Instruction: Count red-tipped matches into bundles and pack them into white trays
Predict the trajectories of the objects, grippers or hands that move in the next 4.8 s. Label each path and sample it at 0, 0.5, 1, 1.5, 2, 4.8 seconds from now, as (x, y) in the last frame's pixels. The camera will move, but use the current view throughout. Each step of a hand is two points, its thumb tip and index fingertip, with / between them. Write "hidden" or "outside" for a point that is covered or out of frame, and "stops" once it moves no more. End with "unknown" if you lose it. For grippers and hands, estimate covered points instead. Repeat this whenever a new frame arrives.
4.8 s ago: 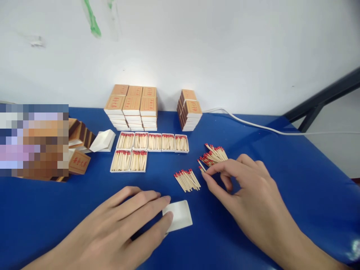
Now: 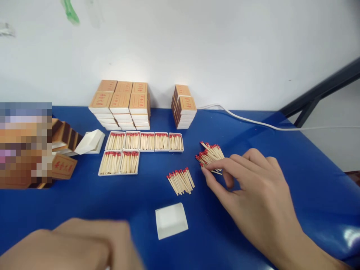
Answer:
red-tipped match: hidden (204, 172) (195, 174) (196, 176) hidden hidden
right hand: (211, 165)/(210, 173) (213, 169)/(215, 181) (200, 171)/(203, 181) (200, 170)/(207, 182) (197, 174)/(199, 181) (207, 172)/(207, 178)

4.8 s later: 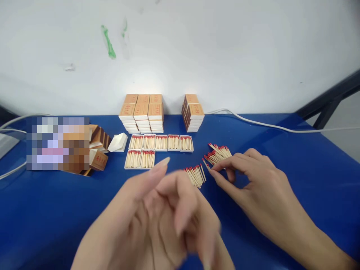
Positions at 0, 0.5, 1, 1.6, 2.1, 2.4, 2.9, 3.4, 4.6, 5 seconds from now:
red-tipped match: hidden hidden hidden (212, 168) (201, 168) (201, 168) hidden hidden hidden hidden
right hand: (214, 169)/(215, 174) (204, 170)/(206, 179) (217, 160)/(217, 163) (217, 167)/(220, 176) (202, 167)/(205, 178) (204, 170)/(209, 181) (211, 165)/(212, 169) (215, 163)/(213, 167) (217, 160)/(214, 164) (214, 163)/(214, 170)

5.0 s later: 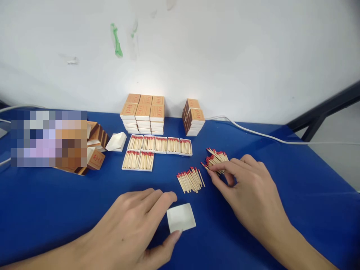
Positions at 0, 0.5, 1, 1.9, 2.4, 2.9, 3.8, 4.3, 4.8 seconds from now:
red-tipped match: hidden hidden hidden hidden (209, 170) (196, 174) hidden hidden hidden
red-tipped match: hidden hidden hidden hidden hidden hidden hidden (208, 171) (199, 175)
left hand: (174, 222)/(178, 203) (173, 222)/(177, 204) (172, 222)/(176, 204) (180, 227)/(177, 204) (178, 233)/(177, 204) (177, 230)/(177, 201) (181, 227)/(178, 202) (179, 226)/(177, 202) (177, 223)/(178, 203)
right hand: (212, 168)/(211, 175) (204, 174)/(208, 182) (210, 174)/(212, 178) (214, 169)/(216, 172) (212, 168)/(216, 176) (198, 174)/(201, 181) (218, 168)/(220, 174) (215, 170)/(216, 178) (204, 177)/(204, 184)

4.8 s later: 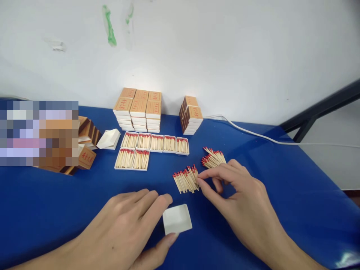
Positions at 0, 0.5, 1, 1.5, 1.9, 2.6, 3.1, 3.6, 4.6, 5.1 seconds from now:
white matchbox tray: (177, 219) (178, 219) (178, 219) (178, 219) (178, 222) (176, 222) (178, 223) (174, 234) (172, 212) (172, 215)
left hand: (174, 226)/(174, 204) (171, 223)/(174, 203) (172, 223)/(173, 206) (171, 224)/(174, 205) (168, 232)/(162, 226) (173, 248)/(176, 209) (172, 241)/(184, 204) (174, 235)/(172, 218) (167, 212)/(170, 201) (168, 212)/(168, 207)
right hand: (201, 176)/(201, 184) (211, 168)/(210, 171) (213, 166)/(212, 171) (203, 171)/(205, 177) (200, 169)/(204, 176) (175, 179)/(195, 171) (184, 168)/(193, 172) (185, 180)/(186, 185) (186, 182)/(183, 192) (189, 184)/(185, 186)

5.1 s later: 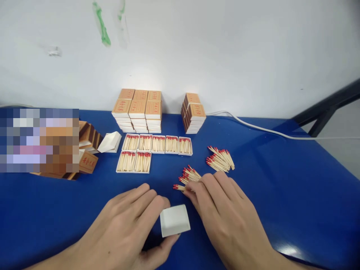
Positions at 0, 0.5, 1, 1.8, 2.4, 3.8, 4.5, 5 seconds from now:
white matchbox tray: (175, 221) (175, 219) (174, 217) (175, 212) (171, 197) (178, 219) (177, 216) (177, 216)
small bunch of red-tipped matches: (182, 188) (181, 188) (169, 216) (174, 209) (171, 195) (177, 213) (177, 210) (175, 209)
small bunch of red-tipped matches: hidden hidden hidden hidden hidden hidden (185, 189) (168, 221)
left hand: (170, 218)/(170, 213) (172, 220)/(168, 214) (169, 215)/(167, 198) (171, 211)/(168, 201) (169, 204)/(164, 192) (172, 222)/(170, 212) (170, 217)/(169, 213) (172, 218)/(168, 213)
right hand: (192, 187)/(188, 189) (192, 189)/(186, 188) (178, 207)/(180, 215) (185, 203)/(178, 208) (198, 178)/(192, 177) (195, 181)/(196, 190) (196, 183)/(193, 198) (174, 218)/(180, 228)

